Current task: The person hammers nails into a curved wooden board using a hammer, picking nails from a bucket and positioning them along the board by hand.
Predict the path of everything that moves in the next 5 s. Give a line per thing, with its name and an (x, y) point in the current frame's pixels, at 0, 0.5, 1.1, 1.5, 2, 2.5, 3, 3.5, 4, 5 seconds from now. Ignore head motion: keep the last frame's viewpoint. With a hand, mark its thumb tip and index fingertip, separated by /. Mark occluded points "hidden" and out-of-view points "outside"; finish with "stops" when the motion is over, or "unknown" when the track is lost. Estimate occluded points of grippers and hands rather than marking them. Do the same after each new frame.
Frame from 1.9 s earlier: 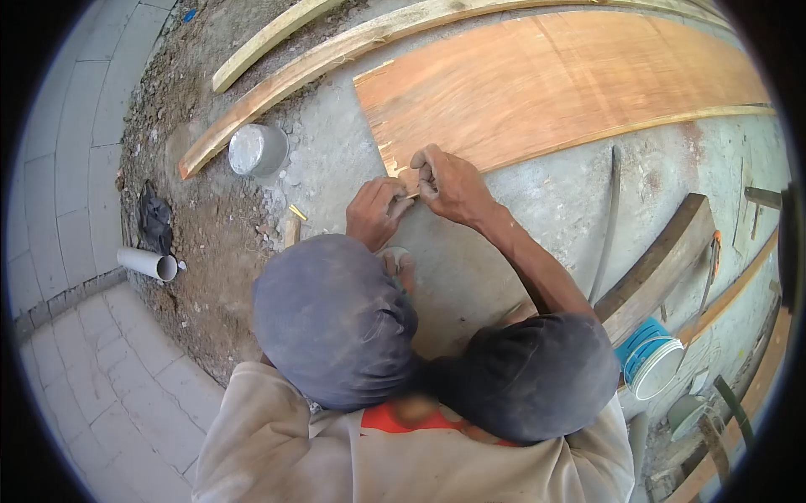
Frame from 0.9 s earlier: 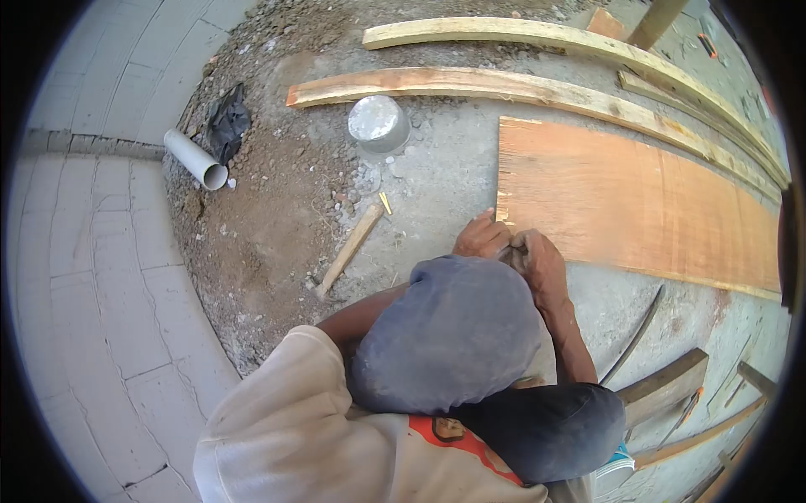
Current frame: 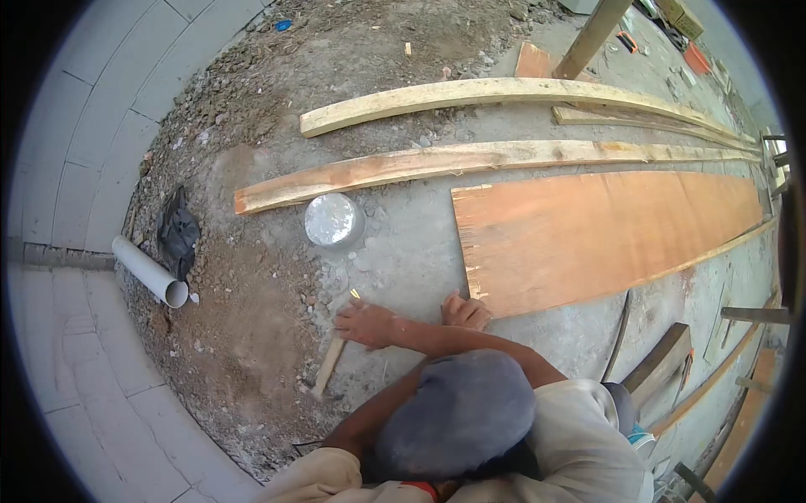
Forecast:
claw hammer with wooden handle: (334, 351) (369, 336) (571, 321) (547, 348) (529, 343) (540, 340) (537, 337) (545, 349) (551, 358) (523, 340)
left hand: (489, 320)/(488, 316) (490, 315)/(489, 316) (490, 318)/(488, 317) (490, 321)/(493, 317) (485, 321)/(491, 312) (491, 320)/(493, 320) (480, 291)/(468, 284) (479, 294)/(474, 286) (478, 293)/(474, 286) (483, 289)/(480, 284)
right hand: (350, 344)/(336, 336) (391, 340)/(387, 319) (566, 349)/(567, 341) (543, 372)/(558, 338) (535, 369)/(543, 338) (540, 368)/(552, 337) (538, 363)/(548, 334) (544, 373)/(562, 344) (548, 376)/(572, 352) (531, 368)/(540, 339)

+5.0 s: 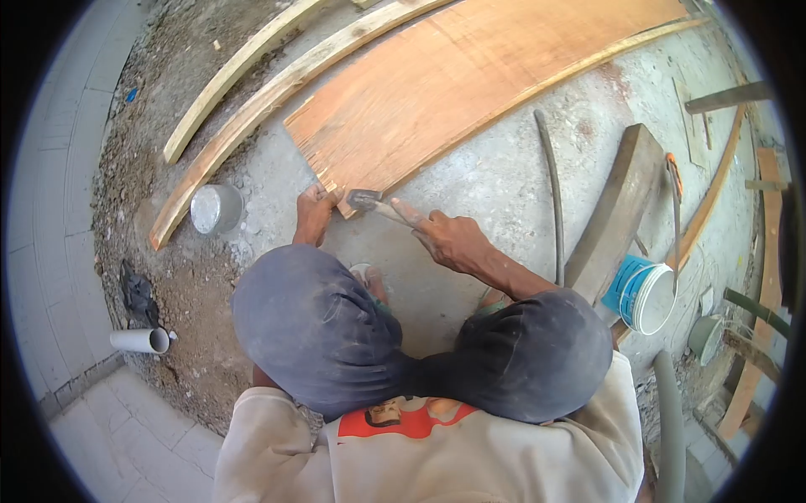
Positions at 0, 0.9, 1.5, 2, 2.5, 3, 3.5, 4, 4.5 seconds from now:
claw hammer with wooden handle: (393, 213) (467, 223) stops
handful of metal nails: hidden hidden hidden hidden (652, 300) (667, 296) (575, 186) hidden hidden
left hand: (339, 186)/(340, 184) (310, 184)/(310, 182) (428, 137)/(427, 109) (524, 239)/(530, 210) (480, 244)/(491, 224) (650, 238)/(623, 238) (561, 161)/(587, 175) (540, 175)/(548, 200) (647, 214)/(621, 215)
right hand: (424, 238)/(404, 201) (667, 305)/(663, 304) (620, 282)/(620, 276) (635, 286)/(635, 280) (658, 293)/(652, 293) (669, 301)/(661, 297) (584, 203)/(590, 187) (591, 229)/(589, 217) (600, 286)/(602, 275)

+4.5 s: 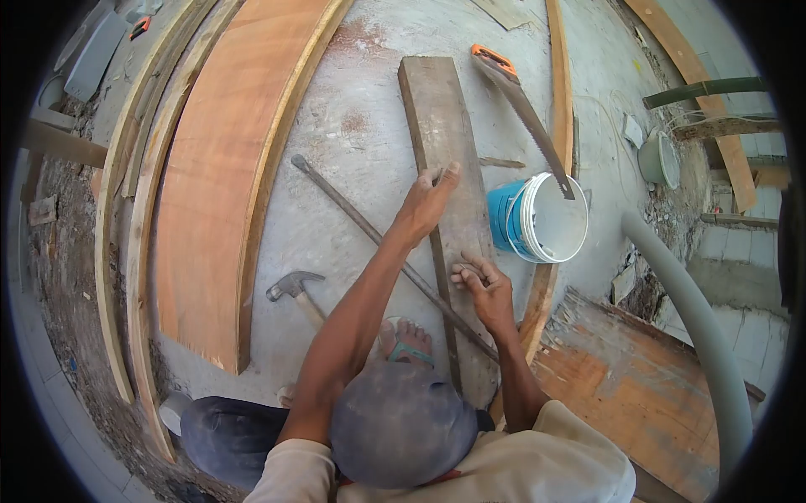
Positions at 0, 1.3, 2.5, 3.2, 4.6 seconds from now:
claw hammer with wooden handle: (309, 304) (311, 325) (313, 130) (298, 86) (332, 73)
long orange plywood board: (227, 132) (227, 132) (227, 132) (270, 54) (288, 29)
left hand: (452, 164)/(439, 178) (226, 241)/(232, 230) (194, 147)/(190, 166) (232, 89)/(193, 92) (206, 88)/(181, 101)
right hand: (466, 270)/(463, 255) (305, 326)/(317, 299) (317, 134)/(322, 138) (286, 120)/(291, 127) (326, 131)/(347, 114)

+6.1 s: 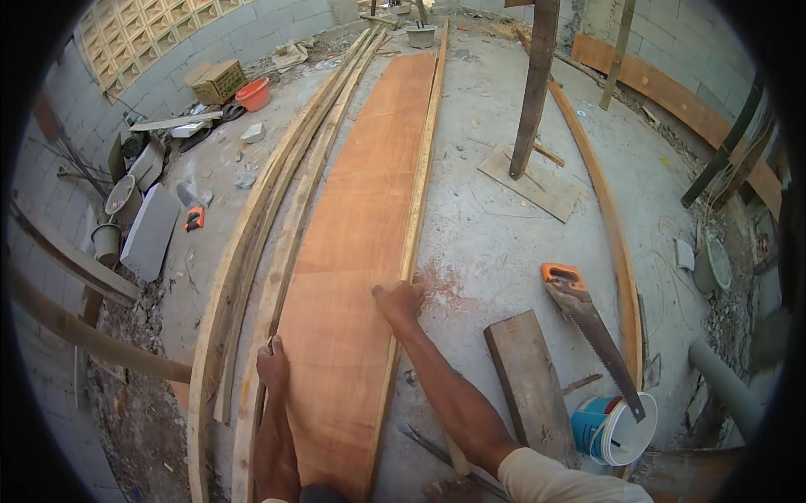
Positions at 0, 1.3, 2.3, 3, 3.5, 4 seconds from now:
claw hammer with wooden handle: (456, 453) (456, 453) (456, 453) (440, 429) (463, 445) (445, 425)
long orange plywood board: (365, 220) (358, 216) (357, 283) (340, 319) stops
long wooden edge batten: (416, 220) (414, 223) hidden (397, 329) stops
left hand: (277, 338)/(277, 357) (275, 340)/(278, 352) (288, 349)/(274, 353) (389, 400)/(366, 392) stops
right hand: (375, 290)/(399, 290) (379, 263)/(383, 274) (399, 305)/(404, 295) (435, 410)/(460, 388) (424, 412)/(429, 408) (407, 402)/(416, 398)

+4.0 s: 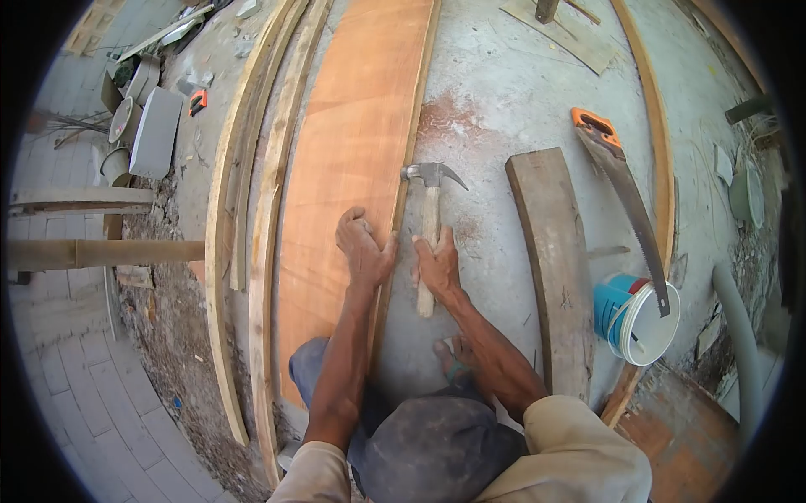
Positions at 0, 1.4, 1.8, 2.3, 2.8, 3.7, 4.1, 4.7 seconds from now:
claw hammer with wooden handle: (431, 229) (445, 289) (440, 284) (376, 237) (335, 214) (410, 251) (404, 253) (380, 209)
small metal nail: hidden (369, 199) (374, 184) (378, 179) (374, 179) (384, 183) (384, 183) hidden
left hand: (394, 237)/(369, 226) (365, 202)/(370, 200) (373, 183)/(374, 181) (378, 183)/(376, 177) (380, 184)/(368, 172) (391, 224)/(365, 198) stops
right hand: (415, 237)/(427, 235) (464, 292)/(471, 292) (465, 290)/(473, 286) (448, 247)/(447, 197) (430, 220)/(399, 181) (423, 245)/(449, 216) (419, 246)/(446, 218) (429, 231)/(410, 191)

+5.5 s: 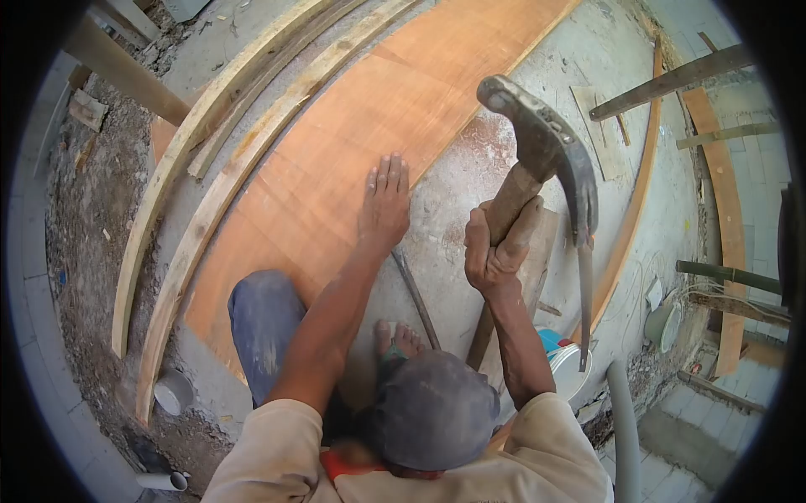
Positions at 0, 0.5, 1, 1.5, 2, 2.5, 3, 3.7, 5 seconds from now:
claw hammer with wooden handle: (519, 186) (456, 188) (470, 205) (461, 263) (461, 263) (461, 263) (461, 263) (461, 263) (325, 405)
small metal nail: hidden hidden hidden hidden hidden hidden hidden (367, 328) (229, 374)
left hand: (403, 194)/(403, 163) (402, 194)/(403, 162) (408, 195)/(406, 165) (359, 237)/(359, 211) (328, 226)/(330, 216) (340, 244)/(344, 233) (397, 309)/(401, 298) (364, 321)/(367, 317) (223, 373)/(224, 367)
right hand: (472, 216)/(506, 182) (456, 224)/(463, 185) (466, 226)/(482, 179) (469, 322)/(480, 300) (559, 377)/(559, 373) (514, 344)/(520, 343) (502, 367)/(507, 363) (377, 328)/(392, 322) (324, 431)/(330, 429)

